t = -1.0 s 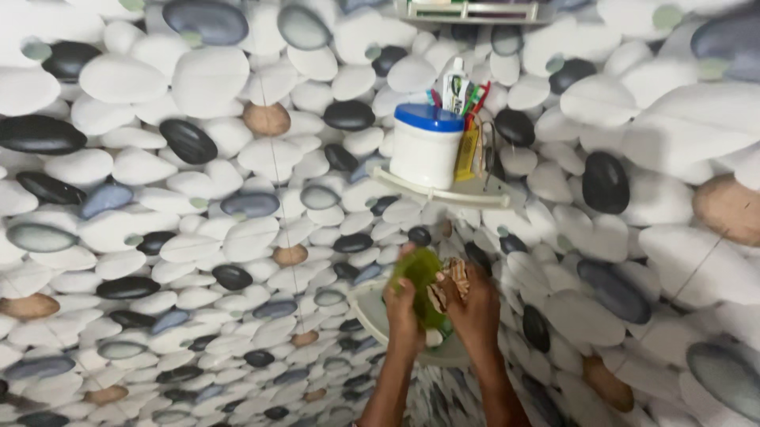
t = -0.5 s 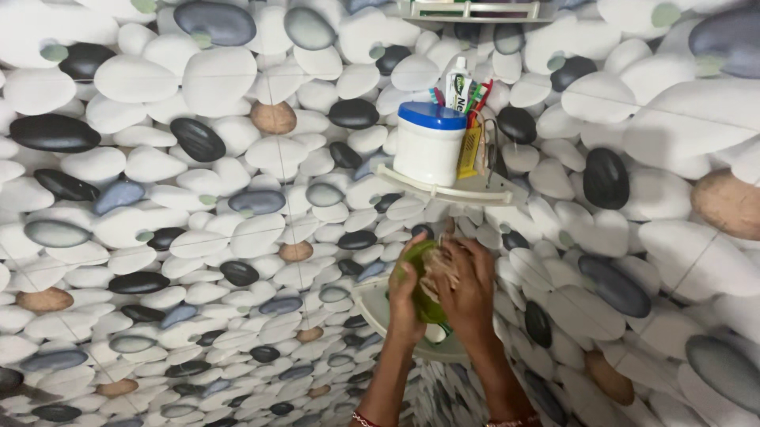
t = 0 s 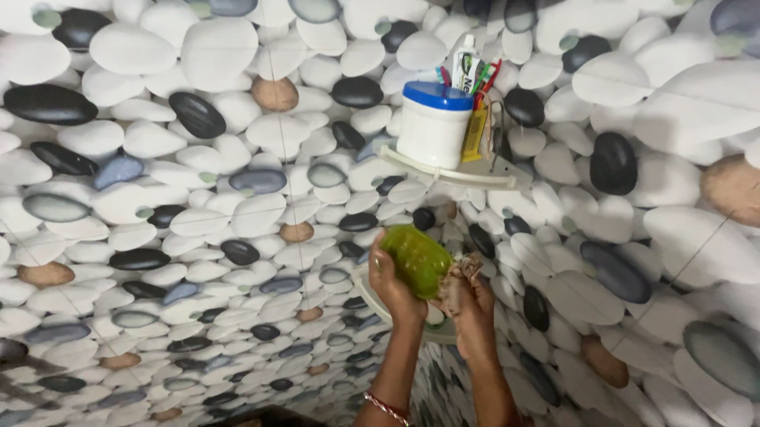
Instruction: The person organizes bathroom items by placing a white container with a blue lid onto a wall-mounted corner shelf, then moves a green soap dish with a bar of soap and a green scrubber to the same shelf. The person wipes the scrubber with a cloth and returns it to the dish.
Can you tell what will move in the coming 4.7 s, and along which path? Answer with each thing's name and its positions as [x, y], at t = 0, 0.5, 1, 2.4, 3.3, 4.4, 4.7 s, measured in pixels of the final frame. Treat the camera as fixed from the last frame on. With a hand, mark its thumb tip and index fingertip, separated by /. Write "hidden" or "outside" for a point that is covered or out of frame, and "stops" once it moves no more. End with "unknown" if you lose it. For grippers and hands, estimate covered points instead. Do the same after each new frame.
olive-green plastic soap tray: [416, 261] [436, 284] [439, 268] [428, 282] [422, 282] [419, 272] [418, 270]
brown patterned cloth: [458, 281] [456, 273] [428, 296] [465, 276] [442, 273] [462, 329] [460, 327]
left hand: [382, 250]/[387, 232] [413, 254]/[428, 244] [406, 272]/[426, 243] [406, 279]/[415, 244] [404, 265]/[407, 253] [413, 293]/[410, 291] [416, 296]/[410, 285]
right hand: [457, 269]/[445, 269] [451, 287]/[455, 270] [440, 304]/[425, 281] [454, 290]/[453, 272] [436, 284]/[438, 262] [454, 319]/[454, 325] [455, 321]/[457, 318]

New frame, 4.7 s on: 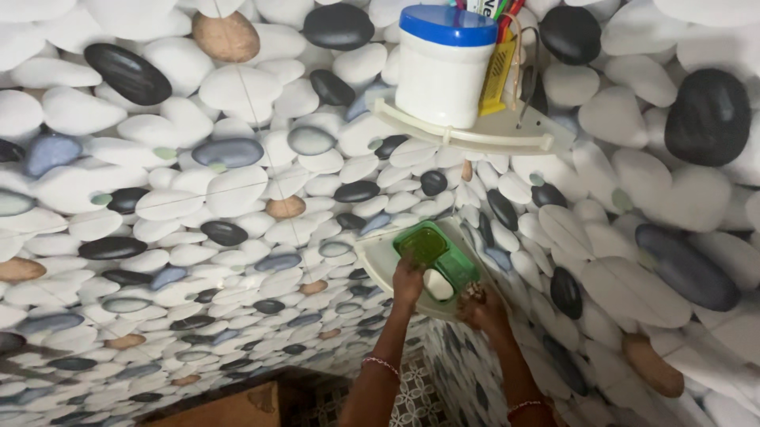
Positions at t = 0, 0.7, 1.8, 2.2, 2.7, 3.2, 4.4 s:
brown patterned cloth: [471, 299] [468, 276] [443, 310] [446, 317] [449, 329] [459, 328] [493, 305]
left hand: [424, 265]/[416, 252] [422, 283]/[411, 269] [417, 280]/[402, 266] [418, 280]/[398, 266] [438, 319]/[444, 307] [440, 317]/[442, 313] [417, 273]/[407, 232]
right hand: [465, 293]/[468, 289] [468, 277]/[469, 262] [445, 299]/[439, 297] [448, 306]/[442, 305] [457, 322]/[465, 308] [469, 318]/[473, 309] [421, 280]/[423, 230]

